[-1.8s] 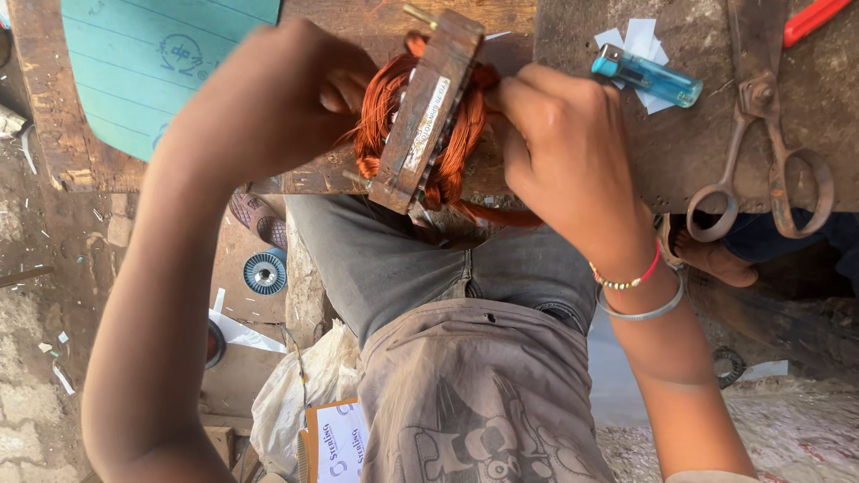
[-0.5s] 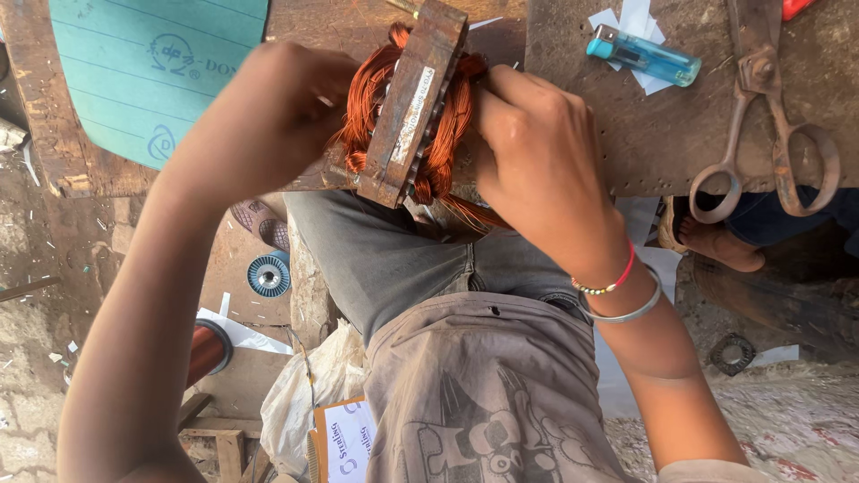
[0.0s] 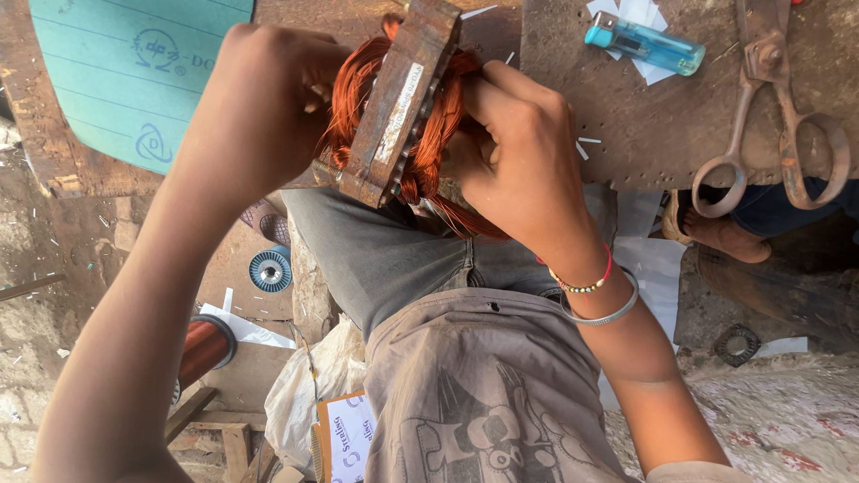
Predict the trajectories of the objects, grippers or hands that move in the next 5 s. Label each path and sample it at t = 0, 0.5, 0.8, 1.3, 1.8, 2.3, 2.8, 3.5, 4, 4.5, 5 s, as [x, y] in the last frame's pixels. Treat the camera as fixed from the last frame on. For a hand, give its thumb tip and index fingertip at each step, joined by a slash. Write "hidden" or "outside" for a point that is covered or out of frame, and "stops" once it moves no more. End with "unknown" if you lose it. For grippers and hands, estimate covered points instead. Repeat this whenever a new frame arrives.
motor stator with copper windings: [400, 103] [391, 105] [391, 110] [382, 127] [385, 126] [391, 133] [384, 138] [381, 138] [382, 140] [407, 107] [413, 104]
left hand: [349, 92]/[368, 80] [355, 108]/[371, 87] [352, 116]/[365, 90] [352, 128]/[355, 99] [348, 137]/[363, 96] [347, 140]/[360, 109] [339, 143]/[356, 109] [343, 137]/[356, 112] [374, 125]/[360, 128] [360, 108]/[371, 84] [359, 115]/[368, 89]
right hand: [466, 133]/[466, 116] [446, 143]/[447, 131] [437, 142]/[438, 130] [430, 156]/[432, 128] [437, 160]/[433, 140] [446, 164]/[431, 144] [438, 160]/[431, 148] [425, 162]/[428, 152] [422, 162]/[423, 145] [457, 153]/[456, 143] [474, 172]/[450, 156]

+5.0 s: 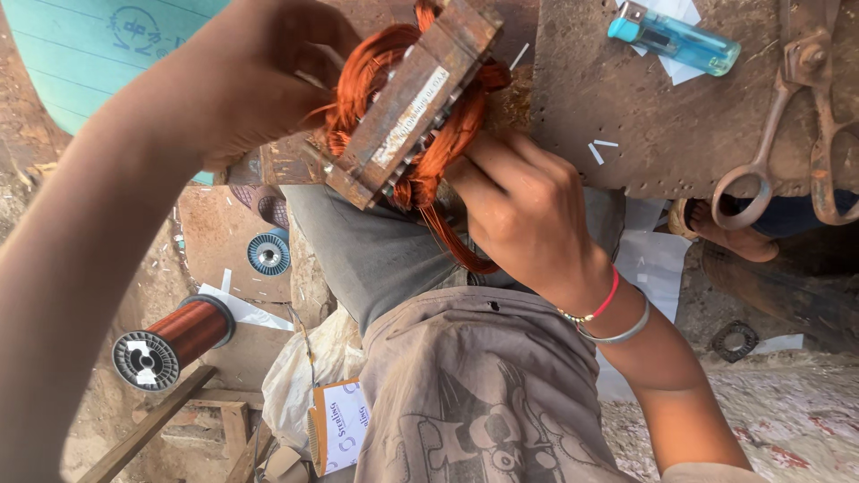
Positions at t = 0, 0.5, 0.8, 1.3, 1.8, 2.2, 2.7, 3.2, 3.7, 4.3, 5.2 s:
motor stator with copper windings: [413, 105] [415, 104] [416, 99] [408, 104] [402, 116] [402, 116] [402, 116] [402, 116] [402, 116] [434, 131] [427, 131]
small white paper piece: [682, 70] [682, 70] [682, 70] [682, 70] [665, 124] [662, 125] [671, 199] [590, 311] [528, 295] hidden hidden
left hand: [357, 113]/[366, 83] [345, 106]/[361, 94] [344, 96]/[360, 87] [349, 108]/[356, 98] [275, 233]/[268, 227] [652, 242]/[672, 160] [658, 266]/[662, 237] [556, 313]/[573, 290] [501, 308]/[510, 290] [361, 134]/[370, 120] [379, 192]/[364, 128]
right hand: [477, 177]/[453, 160] [477, 182]/[455, 166] [482, 169]/[477, 145] [670, 151]/[666, 114] [651, 173]/[677, 125] [793, 197]/[819, 171] [794, 247]/[816, 233] [599, 300]/[612, 290] [548, 273]/[550, 261] [481, 171]/[479, 165] [491, 191]/[492, 169]

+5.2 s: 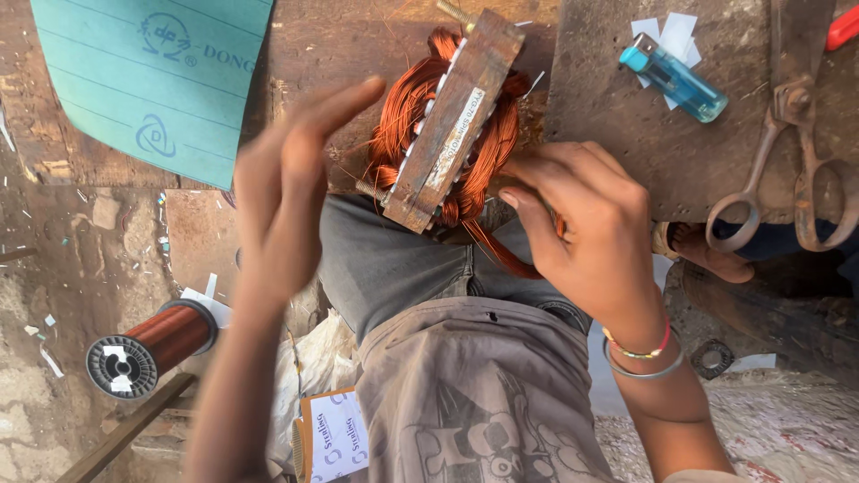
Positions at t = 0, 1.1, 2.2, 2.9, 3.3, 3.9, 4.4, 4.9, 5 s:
motor stator with copper windings: [452, 122] [455, 120] [455, 131] [455, 133] [435, 164] [436, 146] [436, 149] [423, 147] [430, 149]
left hand: [405, 180]/[388, 118] [435, 233]/[360, 111] [492, 227]/[476, 218] [496, 139]/[479, 98] [418, 258]/[404, 200] [431, 152]/[440, 133] [412, 148]/[428, 145] [409, 141]/[427, 138] [413, 144]/[433, 129]
right hand: [508, 185]/[510, 164] [500, 256]/[485, 246] [556, 221]/[527, 194] [538, 157]/[520, 146] [525, 132]/[511, 116] [509, 152]/[511, 132] [524, 147]/[513, 162] [506, 166]/[508, 158] [500, 170]/[507, 162]

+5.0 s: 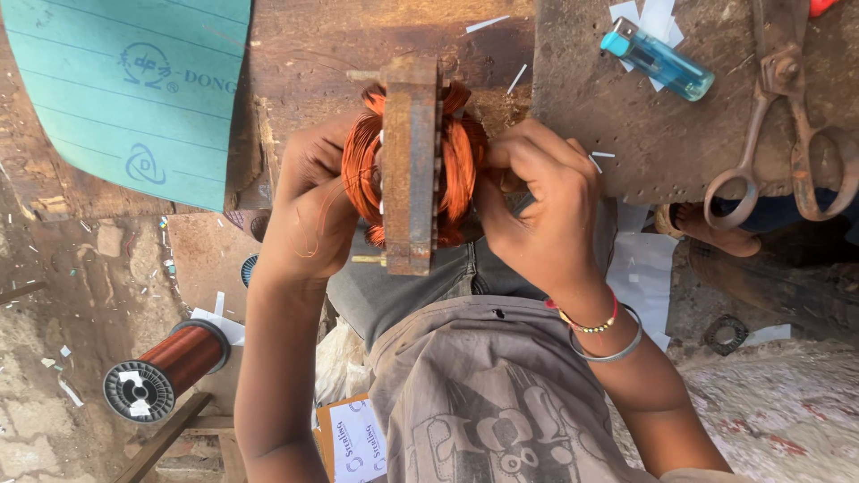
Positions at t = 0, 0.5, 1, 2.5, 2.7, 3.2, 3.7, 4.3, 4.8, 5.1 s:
left hand: [392, 163]/[412, 146] [389, 165]/[406, 153] [387, 163]/[403, 149] [393, 172]/[399, 133] [386, 179]/[402, 133] [401, 178]/[402, 136] [377, 185]/[393, 125] [375, 174]/[389, 118] [380, 179]/[386, 123] [381, 197]/[393, 138]
right hand: [484, 180]/[490, 172] [573, 232]/[576, 219] [490, 169]/[483, 172] [481, 172]/[465, 168] [472, 168]/[465, 165] [454, 175]/[442, 155] [450, 168]/[449, 148] [461, 173]/[443, 141] [465, 186]/[461, 159] [488, 174]/[506, 163]

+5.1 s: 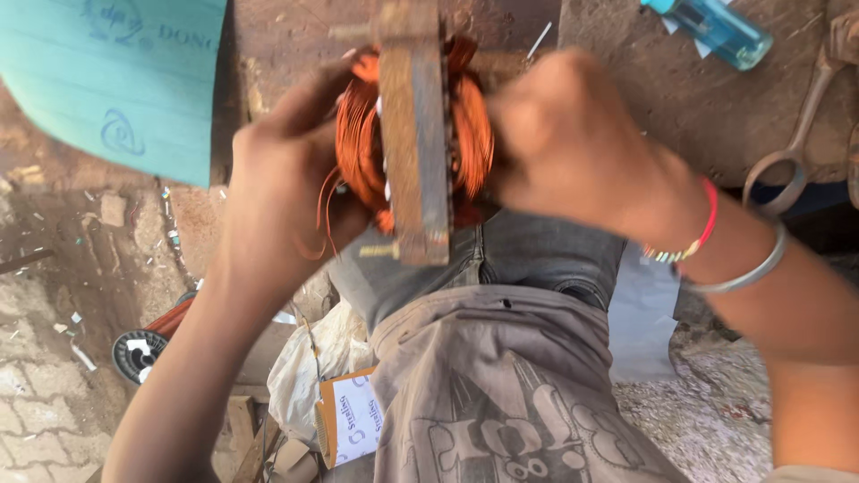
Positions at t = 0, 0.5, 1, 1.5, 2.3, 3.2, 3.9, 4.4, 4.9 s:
motor stator with copper windings: [413, 134] [402, 127] [398, 136] [395, 144] [408, 138] [403, 132] stops
left hand: [380, 179]/[395, 112] [400, 137]/[401, 79] [380, 164]/[396, 98] [402, 178]/[409, 114] [375, 168]/[381, 112] [369, 170]/[384, 115] [383, 158]/[390, 109] [384, 177]/[394, 113] [373, 176]/[383, 121]
right hand: [500, 155]/[521, 142] [481, 134]/[522, 147] [460, 136]/[449, 119] [452, 147]/[440, 119] [465, 153]/[474, 133] [481, 148]/[491, 129] [463, 142]/[474, 136] [465, 139]/[469, 136] [469, 148]/[460, 126]

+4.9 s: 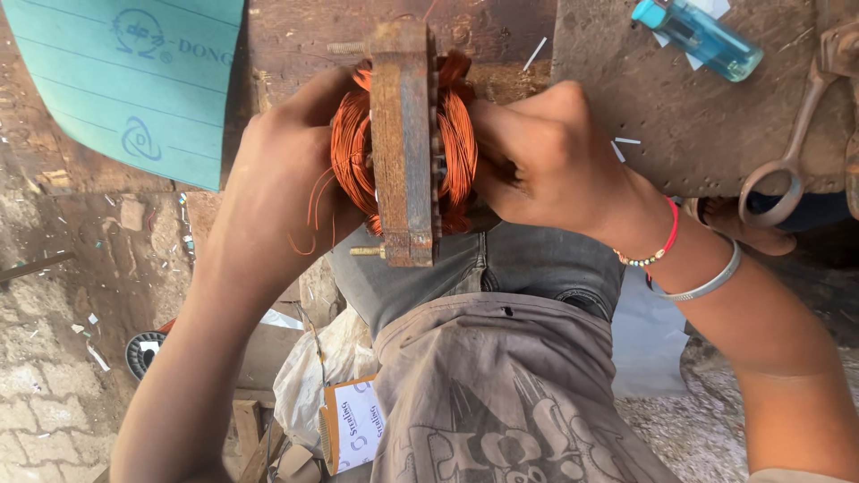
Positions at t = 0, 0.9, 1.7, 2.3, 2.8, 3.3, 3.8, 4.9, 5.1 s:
motor stator with copper windings: [404, 144] [406, 140] [406, 142] [409, 141] [412, 143] [426, 147] [410, 143] [429, 145] [431, 136]
left hand: [380, 183]/[390, 130] [382, 163]/[395, 113] [378, 167]/[392, 109] [374, 177]/[395, 121] [378, 178]/[391, 123] [405, 144]/[381, 100] [400, 142]/[388, 113] [427, 131]/[419, 63] [437, 128]/[418, 72]
right hand: [473, 156]/[465, 135] [464, 154]/[461, 135] [457, 162]/[468, 149] [449, 162]/[451, 144] [456, 167]/[456, 136] [474, 178]/[474, 164] [478, 151]/[479, 154] [503, 171]/[507, 180] [496, 167]/[521, 194]

